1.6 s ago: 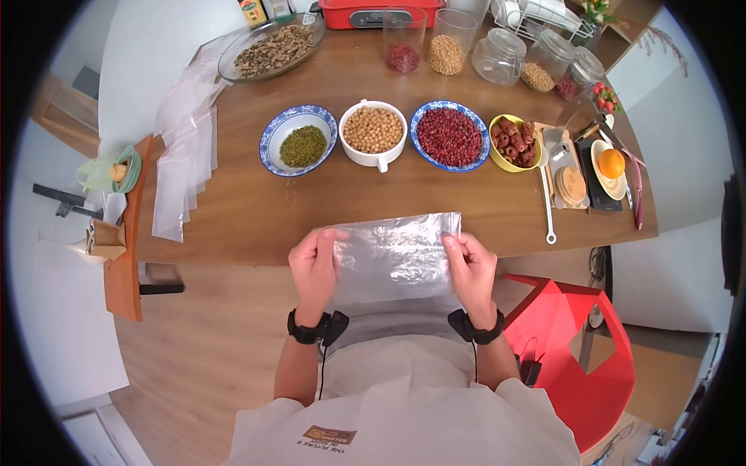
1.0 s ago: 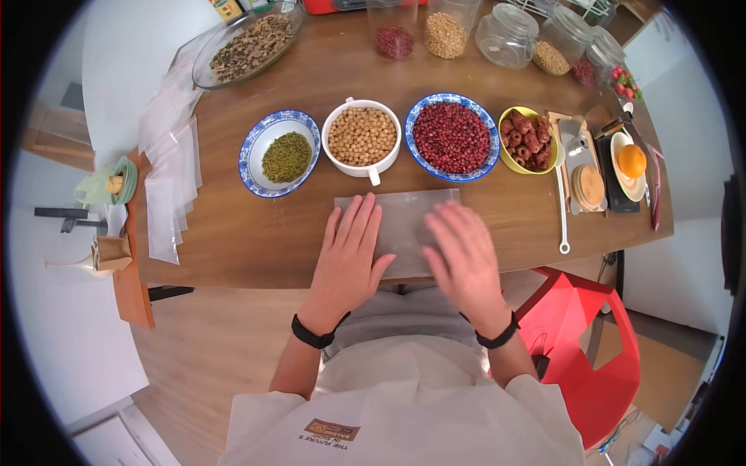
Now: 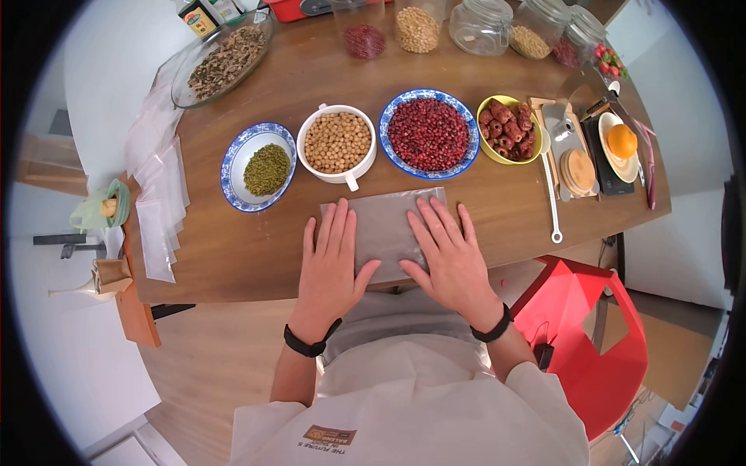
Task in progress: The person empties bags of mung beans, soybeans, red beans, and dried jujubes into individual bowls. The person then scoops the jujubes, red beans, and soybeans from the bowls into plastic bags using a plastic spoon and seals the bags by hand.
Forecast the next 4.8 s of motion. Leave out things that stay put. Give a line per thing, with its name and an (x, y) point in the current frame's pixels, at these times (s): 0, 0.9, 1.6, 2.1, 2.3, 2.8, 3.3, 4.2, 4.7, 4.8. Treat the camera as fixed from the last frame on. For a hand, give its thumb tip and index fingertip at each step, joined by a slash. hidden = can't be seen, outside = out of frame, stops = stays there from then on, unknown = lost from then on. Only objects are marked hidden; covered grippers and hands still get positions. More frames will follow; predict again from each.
clear plastic zip bag: (385, 236) (382, 243) (261, 286) (149, 253) stops
right hand: (405, 263)/(415, 215) (415, 281)/(415, 231) (428, 259)/(426, 245) (434, 236)/(427, 222) (435, 234)/(428, 219) (433, 235)/(427, 221) (430, 237)/(425, 224) (428, 248)/(452, 260) stops

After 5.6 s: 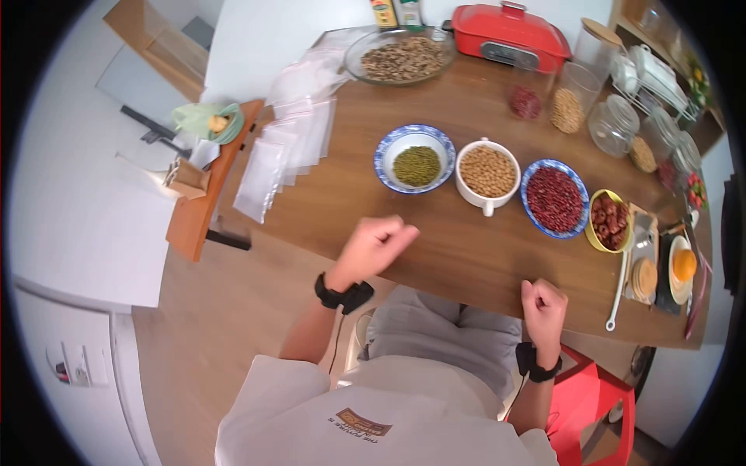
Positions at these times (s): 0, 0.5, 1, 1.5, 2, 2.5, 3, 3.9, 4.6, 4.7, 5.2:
clear plastic zip bag: (281, 154) (278, 154) (325, 216) (455, 291) (464, 288) (479, 291) (479, 295) (460, 267) (451, 257) (449, 257) (435, 247)
yellow bowl of dried jujubes: (608, 221) (608, 221) (608, 221) (608, 221) (608, 221) (608, 221) (608, 221) (608, 221) (584, 270) (572, 277) (520, 271)
left hand: (410, 230)/(390, 241) (259, 153)/(266, 143) (329, 211)/(329, 206) (451, 307)/(457, 307) (474, 330)/(486, 322) (447, 328)/(485, 260) (444, 314)/(479, 256) (420, 291)/(452, 230) (411, 284)/(438, 220) (409, 282)/(435, 218) (402, 275)/(420, 211)
right hand: (523, 283)/(535, 302) (524, 283)/(536, 301) (515, 287)/(522, 296) (493, 323)/(498, 317) (480, 347)/(493, 336) (492, 328)/(496, 315) (497, 326)/(501, 314) (597, 271)/(614, 247) (575, 308)/(580, 300) (564, 315)/(569, 308) (523, 315)/(527, 307)

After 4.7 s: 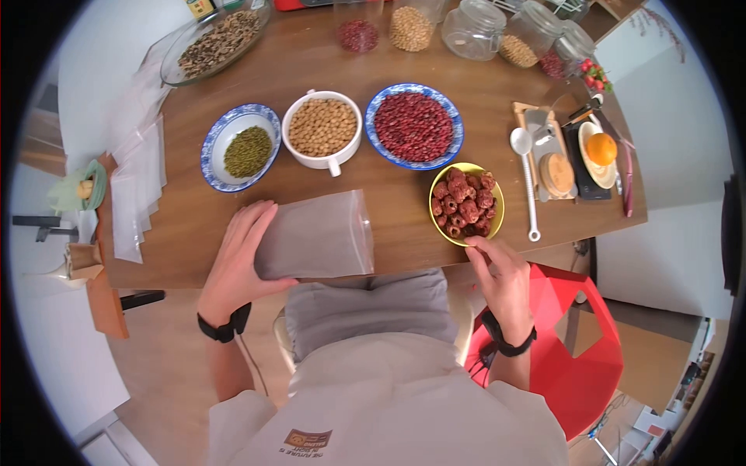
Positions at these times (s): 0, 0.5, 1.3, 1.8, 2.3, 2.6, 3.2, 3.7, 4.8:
clear plastic zip bag: (315, 236) (299, 232) (289, 231) (284, 229) (287, 239) (297, 239) (306, 234) (312, 232) (323, 232)
yellow bowl of dried jujubes: (466, 204) (398, 223) stops
white long-handled plastic spoon: (529, 184) (529, 184) (527, 186) (529, 232) (498, 225) (502, 240) (490, 265) (492, 251) (460, 263)
left hand: (284, 282)/(275, 206) (276, 277)/(259, 204) (278, 285)/(250, 200) (305, 250)/(331, 224) (301, 257)/(312, 249) (306, 260)/(315, 255) (313, 267)/(325, 260) (321, 264)/(329, 254) (328, 257)/(345, 251)
right hand: (472, 251)/(474, 241) (419, 271)/(419, 262) (526, 225)/(536, 219) (564, 251)/(562, 248) (523, 237)/(522, 233) (525, 250)/(524, 248) (490, 261)/(496, 263) (495, 260)/(497, 249) (472, 270)/(461, 255)

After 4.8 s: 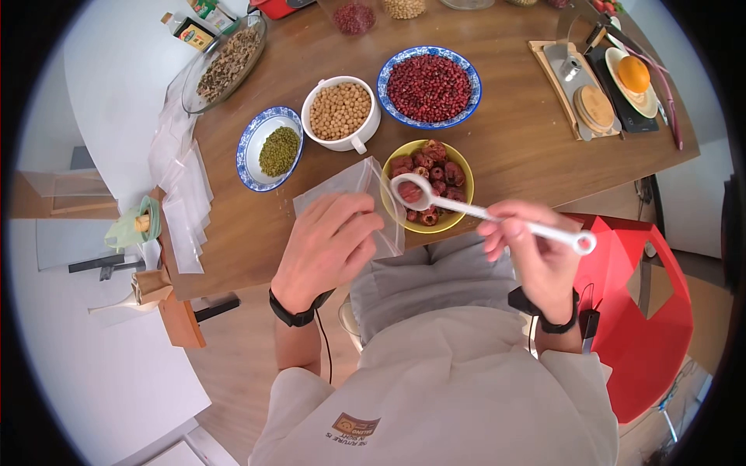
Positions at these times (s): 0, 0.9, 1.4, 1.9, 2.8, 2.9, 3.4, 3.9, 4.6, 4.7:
clear plastic zip bag: (350, 209) (344, 217) (342, 218) (346, 216) (343, 214) (343, 215) (345, 214) (355, 219) (332, 219) (327, 221)
white long-handled plastic spoon: (490, 216) (508, 219) (505, 216) (515, 203) (505, 189) (505, 189) (514, 167) (456, 243) (475, 227) (469, 229)
left hand: (361, 232)/(373, 223) (360, 241)/(367, 232) (362, 241)/(368, 232) (365, 241)/(371, 232) (359, 239)/(372, 230) (361, 239)/(372, 230) (367, 239)/(373, 230) (367, 244)/(377, 236) (348, 244)/(355, 235) (341, 246)/(347, 237)
right hand: (504, 221)/(490, 207) (512, 227)/(508, 220) (513, 227)/(508, 220) (522, 219)/(518, 209) (511, 199)/(506, 190) (513, 194)/(506, 188) (539, 163)/(519, 160) (459, 257)/(454, 239) (476, 238)/(474, 222) (467, 243)/(467, 223)

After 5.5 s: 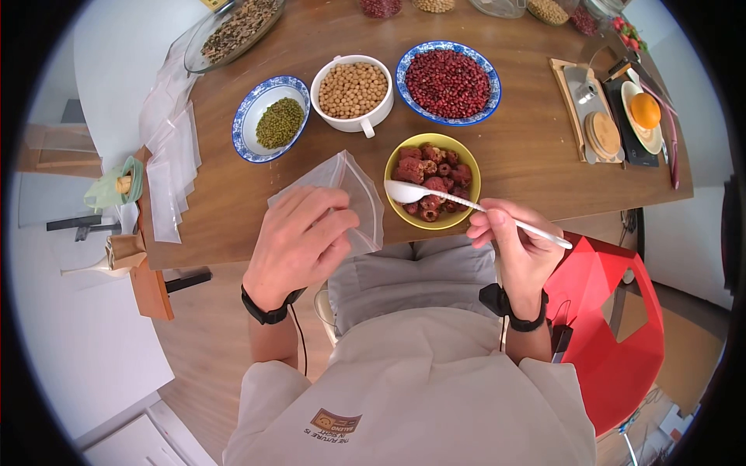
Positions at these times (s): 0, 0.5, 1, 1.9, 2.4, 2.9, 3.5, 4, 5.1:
clear plastic zip bag: (326, 203) (327, 202) (330, 200) (335, 197) hidden hidden (330, 199) (337, 189) (347, 178)
white long-handled plastic spoon: (478, 209) (511, 206) (515, 235) (487, 235) (472, 204) (497, 196) (504, 163) (501, 159) (504, 145)
right hand: (490, 210)/(485, 199) (525, 221)/(517, 211) (514, 245)/(511, 238) (477, 258)/(487, 234) (478, 212)/(476, 198) (520, 200)/(509, 188) (518, 177)/(512, 164) (517, 167)/(506, 161) (536, 141)/(512, 139)

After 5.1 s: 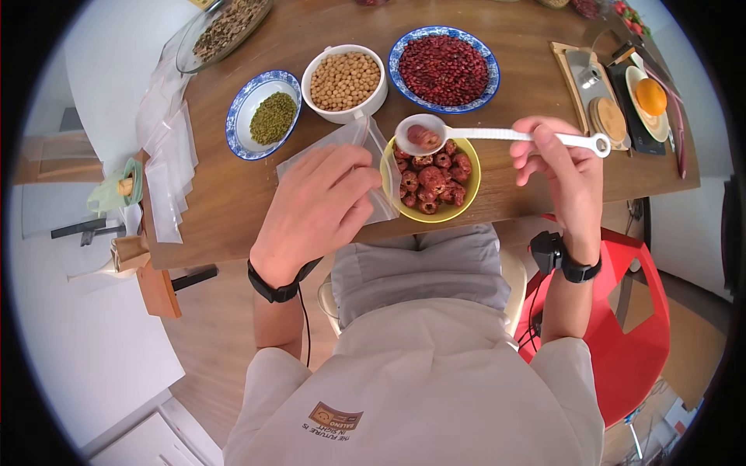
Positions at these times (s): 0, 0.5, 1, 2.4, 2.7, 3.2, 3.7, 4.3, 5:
clear plastic zip bag: (339, 174) (341, 182) (332, 187) (358, 186) (361, 180) (372, 180) (374, 192) (337, 199) (316, 200)
white long-handled plastic spoon: (504, 134) (516, 184) (529, 211) (502, 231) (499, 216) (532, 197) (462, 258) (470, 194) (490, 193)
left hand: (356, 192)/(369, 184) (348, 209)/(359, 198) (346, 213)/(359, 202) (389, 210)/(405, 199) (392, 205)/(404, 193) (391, 202)/(407, 193) (366, 221)/(385, 213) (341, 231)/(343, 226) (344, 222)/(346, 217)
right hand: (538, 129)/(512, 127) (516, 211)/(511, 196) (527, 218)/(527, 211) (490, 247)/(499, 228) (491, 228)/(496, 210) (535, 198)/(523, 189) (471, 279)/(465, 262) (483, 217)/(472, 203) (499, 206)/(486, 193)

